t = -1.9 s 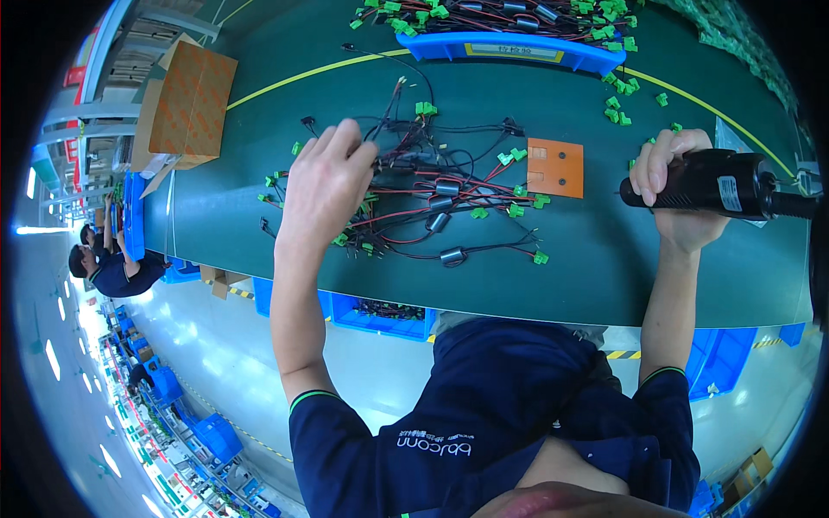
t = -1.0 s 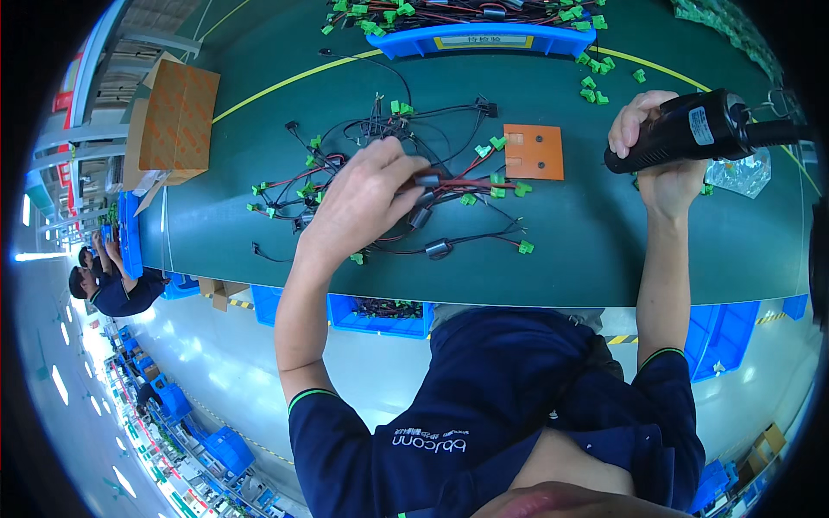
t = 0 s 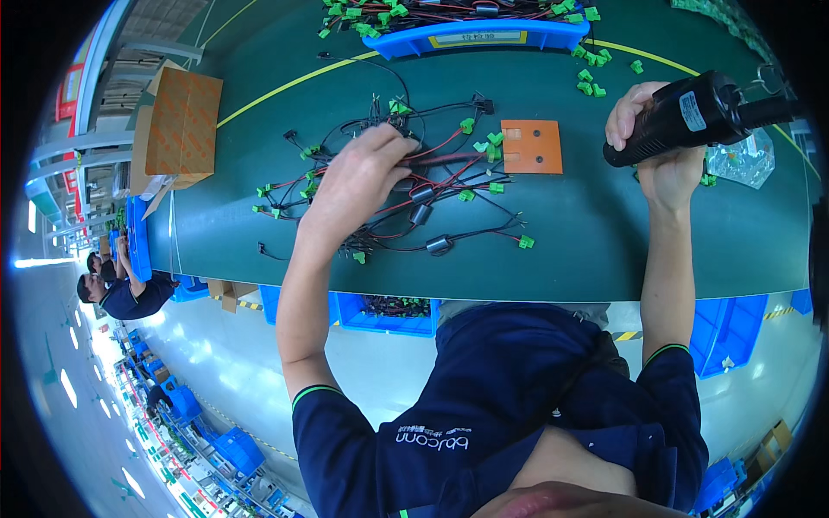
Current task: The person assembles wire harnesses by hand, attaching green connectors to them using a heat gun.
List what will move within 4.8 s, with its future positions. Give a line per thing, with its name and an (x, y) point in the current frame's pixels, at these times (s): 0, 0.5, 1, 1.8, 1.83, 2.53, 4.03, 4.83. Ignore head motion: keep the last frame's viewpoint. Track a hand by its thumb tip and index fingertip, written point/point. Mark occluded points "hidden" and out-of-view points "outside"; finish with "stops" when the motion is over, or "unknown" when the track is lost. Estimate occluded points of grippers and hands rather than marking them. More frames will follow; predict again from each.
black handheld power tool: (674, 119) (672, 119) (677, 117) (674, 112) (673, 111) (647, 88) stops
bundle of wire harnesses: (392, 158) (390, 189) (341, 163) (200, 124) (194, 126) (105, 152) (236, 93) (347, 64)
left hand: (403, 167)/(406, 144) (424, 206)/(422, 180) (383, 180)/(377, 160) (247, 121)/(239, 114) (231, 110)/(224, 108) (121, 131)/(123, 107) (271, 90)/(264, 41) (374, 96)/outside
right hand: (713, 126)/(632, 94) (708, 120)/(631, 94) (705, 116)/(635, 94) (706, 106)/(644, 73) (704, 100)/(648, 66) (312, 161)/(289, 96) (254, 77)/(264, 86) (324, 13)/(307, 48)

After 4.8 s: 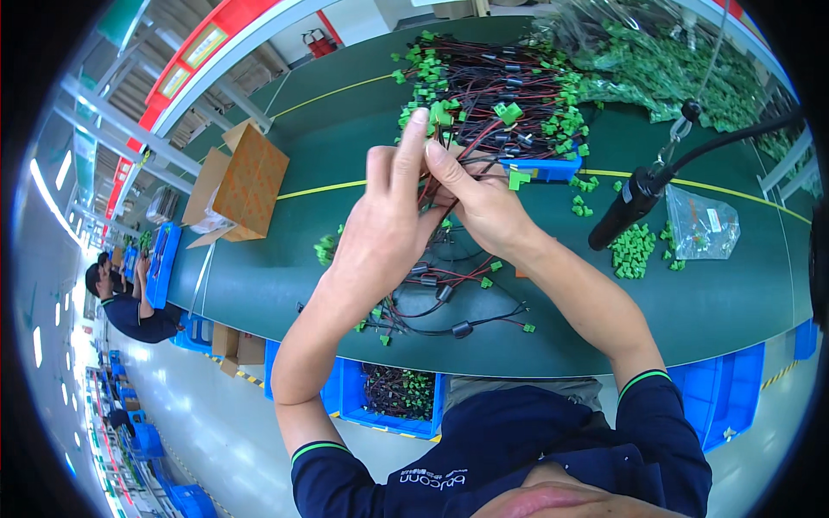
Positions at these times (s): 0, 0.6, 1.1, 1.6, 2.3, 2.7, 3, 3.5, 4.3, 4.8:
bundle of wire harnesses: (431, 181) (440, 184) (449, 192) (455, 201) (501, 149) (504, 145) (506, 139) hidden hidden hidden
left hand: (441, 207)/(415, 112) (465, 226)/(458, 191) (456, 218)/(450, 208) (460, 226)/(454, 215) (434, 173)/(458, 147) (456, 123)/(475, 108) (472, 127)/(480, 106) (466, 337)/(466, 308) (468, 344)/(469, 326) (467, 291)/(474, 275)
right hand: (431, 145)/(409, 163) (498, 122)/(472, 145) (494, 186)/(480, 154) (499, 191)/(479, 159) (552, 147)/(545, 142) (557, 122)/(560, 90) (587, 145)/(586, 115) (576, 267)/(571, 258) (561, 270)/(558, 261) (639, 226)/(641, 222)

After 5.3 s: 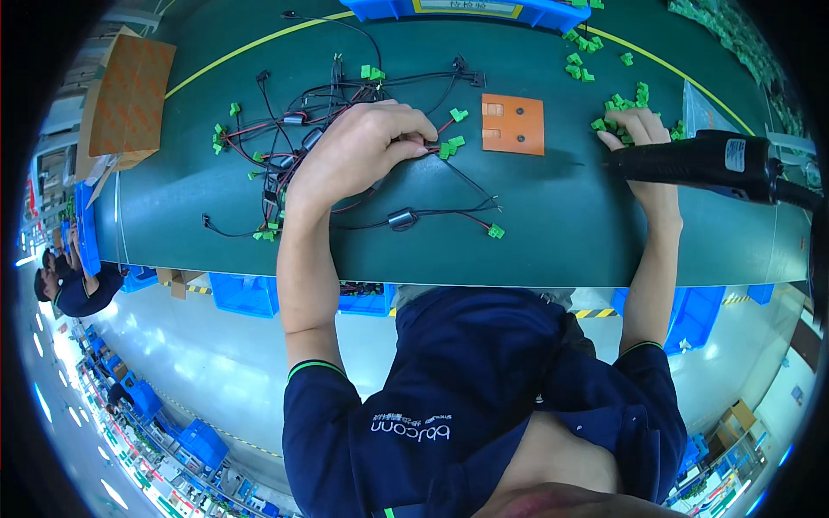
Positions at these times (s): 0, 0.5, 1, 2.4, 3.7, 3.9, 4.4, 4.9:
red and black wire harness: hidden hidden (332, 132) (286, 124) (413, 130) (413, 130) stops
small green connector: hidden hidden hidden hidden (531, 120) (539, 123) (528, 118) (515, 125)
left hand: (420, 150)/(428, 138) (424, 171)/(430, 154) (325, 71)/(334, 46) (183, 165)/(187, 152) (476, 129)/(481, 122) (481, 129)/(484, 119) (483, 126)/(483, 117) (490, 132)/(490, 126)
right hand: (603, 138)/(606, 115) (619, 126)/(624, 114) (626, 130)/(628, 118) (623, 118)/(625, 105) (527, 132)/(518, 113) (526, 136)/(521, 114) (529, 128)/(525, 102) (517, 135)/(512, 116)

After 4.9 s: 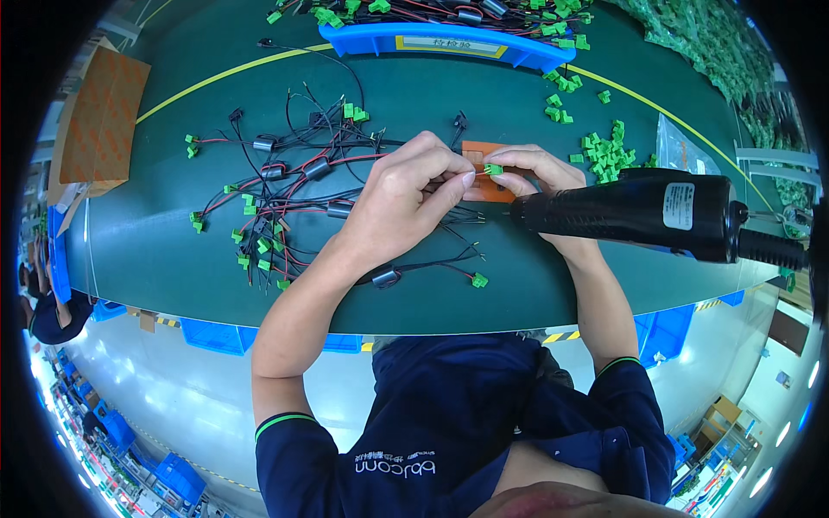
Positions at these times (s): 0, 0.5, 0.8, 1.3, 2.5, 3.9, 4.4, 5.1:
black handheld power tool: (632, 214) (632, 214) (632, 214) (632, 214) (610, 156) (577, 146) (604, 160) (663, 198)
red and black wire harness: (386, 183) (371, 184) (364, 186) (360, 186) (363, 187) (368, 183) (370, 184) (365, 239)
small green connector: (494, 170) (490, 175) (478, 181) (469, 185) (474, 182) (478, 181) (480, 179) (478, 287)
left hand: (470, 180)/(469, 173) (463, 181)/(463, 177) (457, 181)/(455, 177) (451, 183)/(444, 182) (456, 179)/(449, 180) (459, 172)/(455, 170) (458, 173)/(455, 170) (450, 282)/(465, 263)
right hand: (495, 179)/(492, 161) (497, 178)/(496, 163) (482, 192)/(482, 173) (474, 192)/(481, 179) (555, 130)/(570, 94) (527, 115)/(549, 98) (615, 149)/(590, 95) (594, 138)/(592, 129)

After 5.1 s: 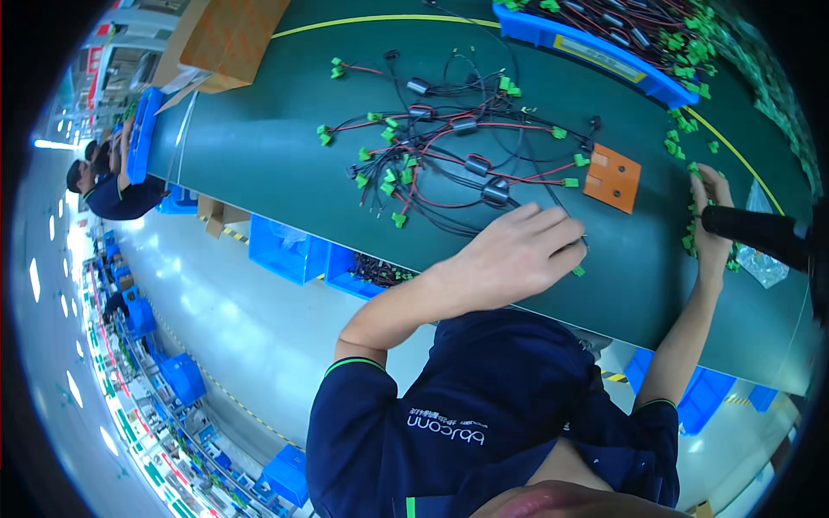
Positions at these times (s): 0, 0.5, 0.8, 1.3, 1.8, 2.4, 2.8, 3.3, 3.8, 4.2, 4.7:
red and black wire harness: (477, 164) (477, 164) (475, 163) (456, 157) (402, 137) (237, 145) (342, 81) (458, 117) (500, 157) (500, 166) (500, 166)
small green connector: (578, 271) (569, 250) stops
small green connector: hidden hidden hidden hidden hidden hidden hidden hidden (636, 166) (621, 171) (607, 183)
left hand: (549, 263)/(569, 248) (384, 212)/(376, 209) (356, 192)/(349, 184) (346, 158)/(348, 142) (330, 129)/(330, 112) (169, 116)/(181, 115) (281, 6)/(294, 4) (559, 136)/(554, 129) (573, 167)/(569, 161) (575, 181)/(576, 174) (581, 177)/(576, 171)
right hand: (696, 181)/(696, 172) (700, 176)/(702, 164) (697, 190)/(701, 178) (730, 256)/(740, 244) (439, 171)/(449, 152) (484, 160)/(486, 143) (480, 149)/(494, 114) (577, 201)/(579, 190) (628, 167)/(626, 148) (618, 181)/(619, 157) (610, 189)/(611, 172)

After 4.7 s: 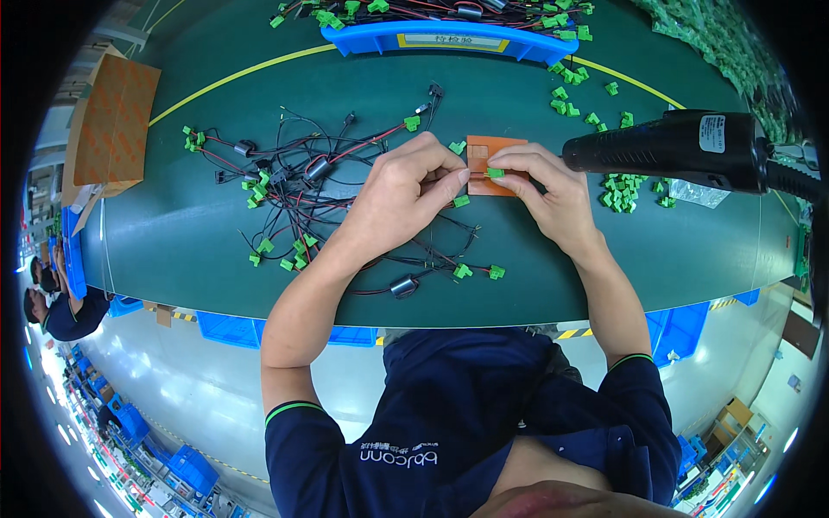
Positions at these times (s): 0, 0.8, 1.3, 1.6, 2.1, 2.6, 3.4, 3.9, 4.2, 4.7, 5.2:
black handheld power tool: (671, 149) (671, 149) (671, 149) (671, 149) (671, 149) (614, 154) (596, 149) (602, 150) (596, 138) (588, 134) (653, 181)
red and black wire harness: (382, 192) (377, 194) (374, 195) (366, 199) (364, 199) (364, 199) (366, 201) (368, 198) (367, 196) (369, 197) (375, 186)
small green connector: (495, 172) (491, 167) (488, 171) (478, 176) stops
left hand: (463, 178)/(458, 172) (462, 174)/(456, 170) (463, 177)/(455, 174) (455, 177)/(449, 176) (459, 176)/(453, 175) (459, 173)/(450, 174) (462, 169)/(454, 172) (463, 170)/(455, 173) (461, 171)/(454, 171) (465, 171)/(457, 172) (374, 144)/(386, 137)
right hand: (500, 177)/(496, 159) (496, 178)/(494, 157) (493, 180)/(493, 162) (485, 184)/(482, 167) (674, 218)/(757, 227) (566, 123)/(600, 88) (529, 122)/(560, 91) (549, 126)/(575, 81) (544, 113)/(567, 73) (528, 108)/(552, 81) (751, 230)/(663, 73)

